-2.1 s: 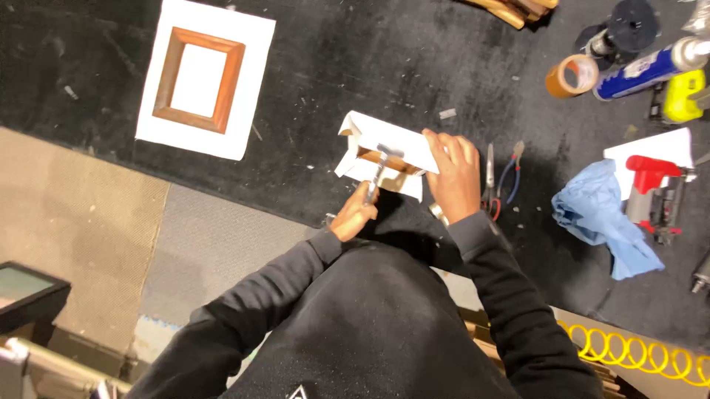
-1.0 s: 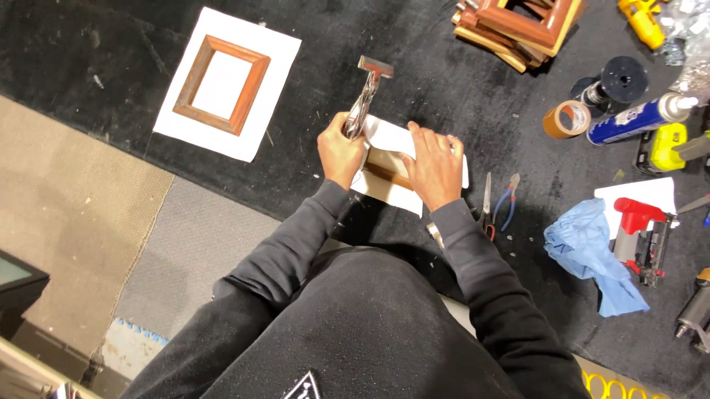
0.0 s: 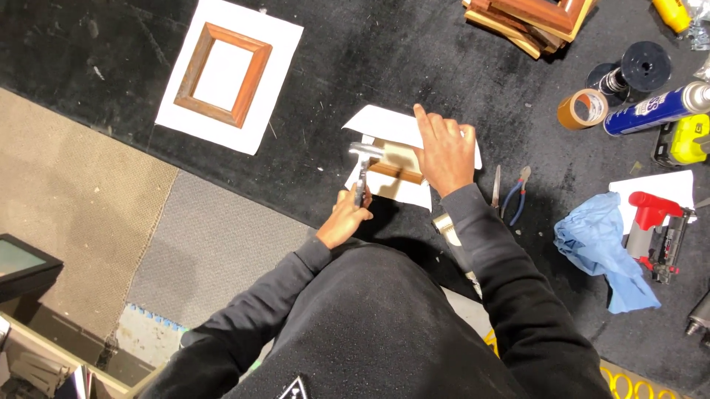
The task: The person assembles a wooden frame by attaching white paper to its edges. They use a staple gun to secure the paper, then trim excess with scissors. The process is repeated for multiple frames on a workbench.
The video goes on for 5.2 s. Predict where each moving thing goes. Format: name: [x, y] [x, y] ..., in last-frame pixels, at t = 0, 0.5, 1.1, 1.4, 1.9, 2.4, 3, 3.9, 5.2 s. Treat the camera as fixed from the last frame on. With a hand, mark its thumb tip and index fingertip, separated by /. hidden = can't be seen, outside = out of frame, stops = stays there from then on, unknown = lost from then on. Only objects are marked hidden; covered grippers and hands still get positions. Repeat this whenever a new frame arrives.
chrome canvas pliers: [363, 172] [371, 170] [377, 156] [371, 158] [374, 159] [379, 153] [378, 155] [368, 164] [370, 167]
left hand: [373, 217]/[368, 199] [372, 214]/[375, 195] [379, 198]/[374, 182] [378, 201]/[369, 184] [380, 198]/[372, 186] [385, 192]/[379, 183] [385, 196]/[377, 185] [371, 202]/[367, 183] [374, 191]/[372, 190]
right hand: [415, 142]/[417, 108] [400, 131]/[398, 125] [399, 137]/[406, 134] [400, 135]/[407, 136] [402, 139]/[407, 140] [404, 134]/[409, 132] [402, 137]/[406, 140] [396, 145]/[399, 152] [401, 145]/[406, 147]

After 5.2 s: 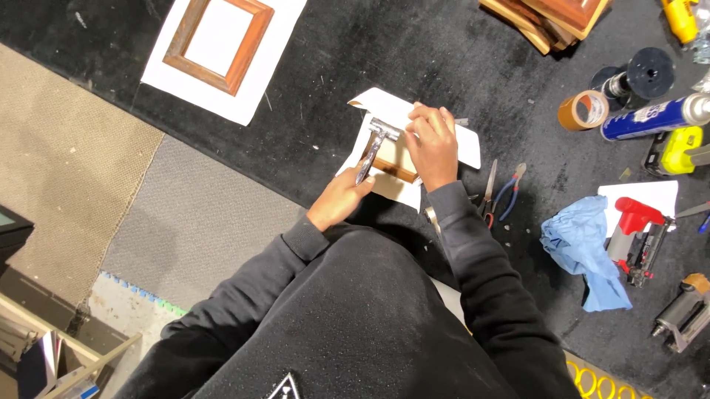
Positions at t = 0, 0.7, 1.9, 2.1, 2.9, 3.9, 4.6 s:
chrome canvas pliers: [373, 150] [373, 137] [373, 143] [369, 150] [368, 159] [372, 62] [344, 72]
left hand: [375, 175]/[372, 174] [381, 163]/[371, 157] [377, 169]/[370, 167] [366, 178]/[367, 176] [363, 194]/[366, 182] [384, 93]/[373, 82] [372, 102]/[371, 95]
right hand: [405, 130]/[411, 133] [405, 131]/[410, 133] [402, 134]/[407, 142] [400, 141]/[402, 148] [406, 138]/[405, 115] [404, 120]/[411, 105] [406, 120]/[413, 109]

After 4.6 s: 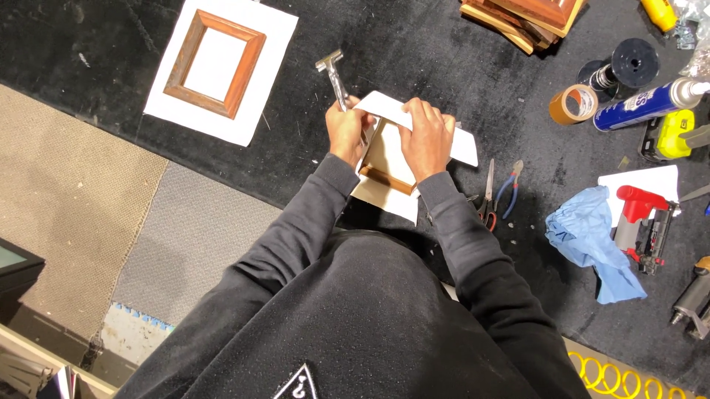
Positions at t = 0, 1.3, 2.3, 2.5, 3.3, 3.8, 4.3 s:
wooden frame wrapped in white canvas: [397, 157] [400, 159] [408, 145] [414, 137] [407, 148] [413, 151] [414, 146]
chrome canvas pliers: [336, 84] [374, 142] [377, 141] [387, 133] [377, 153] stops
silver pneumatic staple gun: [472, 207] [472, 207] [472, 207] [472, 207] [472, 207] [462, 228] [418, 196]
left hand: [365, 110]/[364, 104] [372, 178]/[364, 169] [373, 169]/[375, 166] [380, 162]/[383, 159] [371, 179]/[374, 180] stops
right hand: [400, 124]/[405, 113] [409, 138]/[415, 138] [421, 121]/[408, 100] [426, 112]/[417, 92] [415, 136]/[409, 113] [442, 246]/[462, 220] [406, 227]/[420, 201]

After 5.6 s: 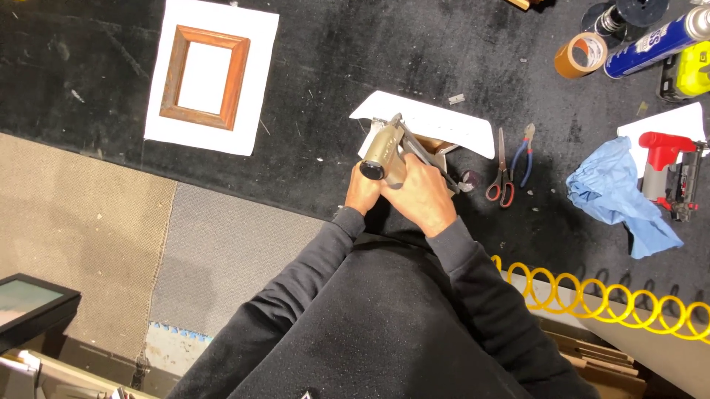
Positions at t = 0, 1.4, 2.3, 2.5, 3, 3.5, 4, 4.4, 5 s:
wooden frame wrapped in white canvas: [422, 129] [393, 178] [447, 122] [423, 130] [391, 123] [366, 121] [368, 144] [367, 142] [358, 143]
chrome canvas pliers: [371, 135] [338, 226] [380, 151] [341, 123] [310, 103] [323, 38] [398, 83] [424, 51] [406, 66]
silver pneumatic staple gun: [404, 157] [508, 223] stops
red and gray handled scissors: [501, 170] [501, 170] [501, 170] [501, 170] [501, 170] [501, 170] [501, 170] [501, 170] [492, 116]
left hand: [370, 181]/[372, 180] [339, 247]/[347, 227] [405, 163]/[389, 148] [385, 144]/[364, 130] [355, 130]/[346, 110] [345, 74]/[341, 61] [397, 95]/[388, 95] [408, 68]/[415, 41] [380, 198]/[392, 174]
right hand: [378, 182]/[400, 174] [429, 173]/[417, 181] [394, 175]/[404, 165] [373, 164]/[379, 151] [421, 112]/[419, 115] [449, 120]/[477, 85] [416, 182]/[410, 188] [523, 158]/[527, 156] [490, 114]/[495, 116]

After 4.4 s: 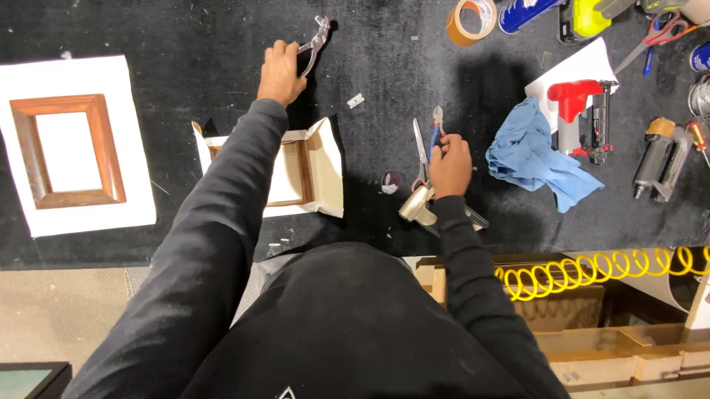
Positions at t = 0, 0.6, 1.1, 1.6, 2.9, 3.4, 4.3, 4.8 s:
wooden frame wrapped in white canvas: [280, 170] [271, 171] [272, 171] [275, 171] [268, 188] [272, 179] stops
chrome canvas pliers: [314, 45] [299, 72] stops
red and gray handled scissors: [422, 158] [391, 125] [353, 278] [315, 344] [342, 268] [320, 266] [325, 255] [328, 250]
left hand: [298, 77]/[295, 46] [307, 230]/[310, 205] [331, 206]/[323, 201] [323, 217]/[331, 200] [298, 224]/[309, 239] [322, 222]/[322, 229] [330, 215]/[323, 224] [332, 218]/[325, 227]
right hand: [439, 149]/[443, 147] [389, 122]/[396, 122] [344, 295]/[342, 290] [336, 367]/[328, 345] [320, 282]/[328, 278] [304, 275]/[309, 279] [309, 258]/[316, 262] [312, 252]/[318, 258]

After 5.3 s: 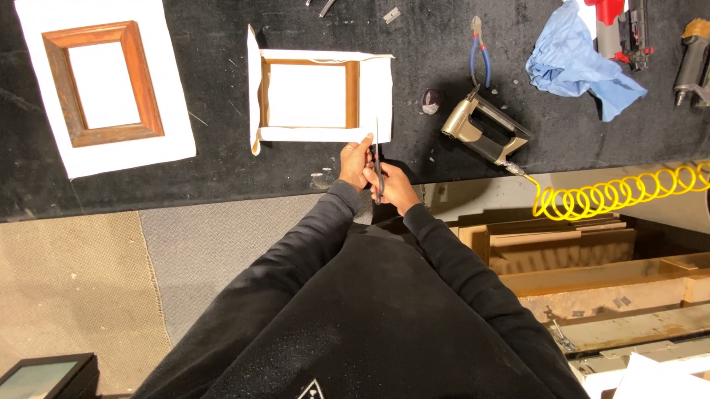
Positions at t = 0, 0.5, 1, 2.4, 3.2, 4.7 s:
wooden frame wrapped in white canvas: [316, 95] [317, 99] [318, 100] [324, 111] [328, 119] [321, 103]
red and gray handled scissors: [377, 158] [378, 157] [378, 154] [387, 140] [388, 142] [383, 112]
left hand: [373, 135]/[366, 148] [374, 138]/[367, 148] [376, 142]/[370, 154] [377, 161]/[371, 167] [376, 91]/[382, 76] [376, 69]/[380, 69]
right hand: [362, 167]/[369, 178] [360, 165]/[367, 177] [361, 161]/[368, 175] [372, 146]/[375, 158] [371, 152]/[377, 160] [367, 130]/[379, 133]

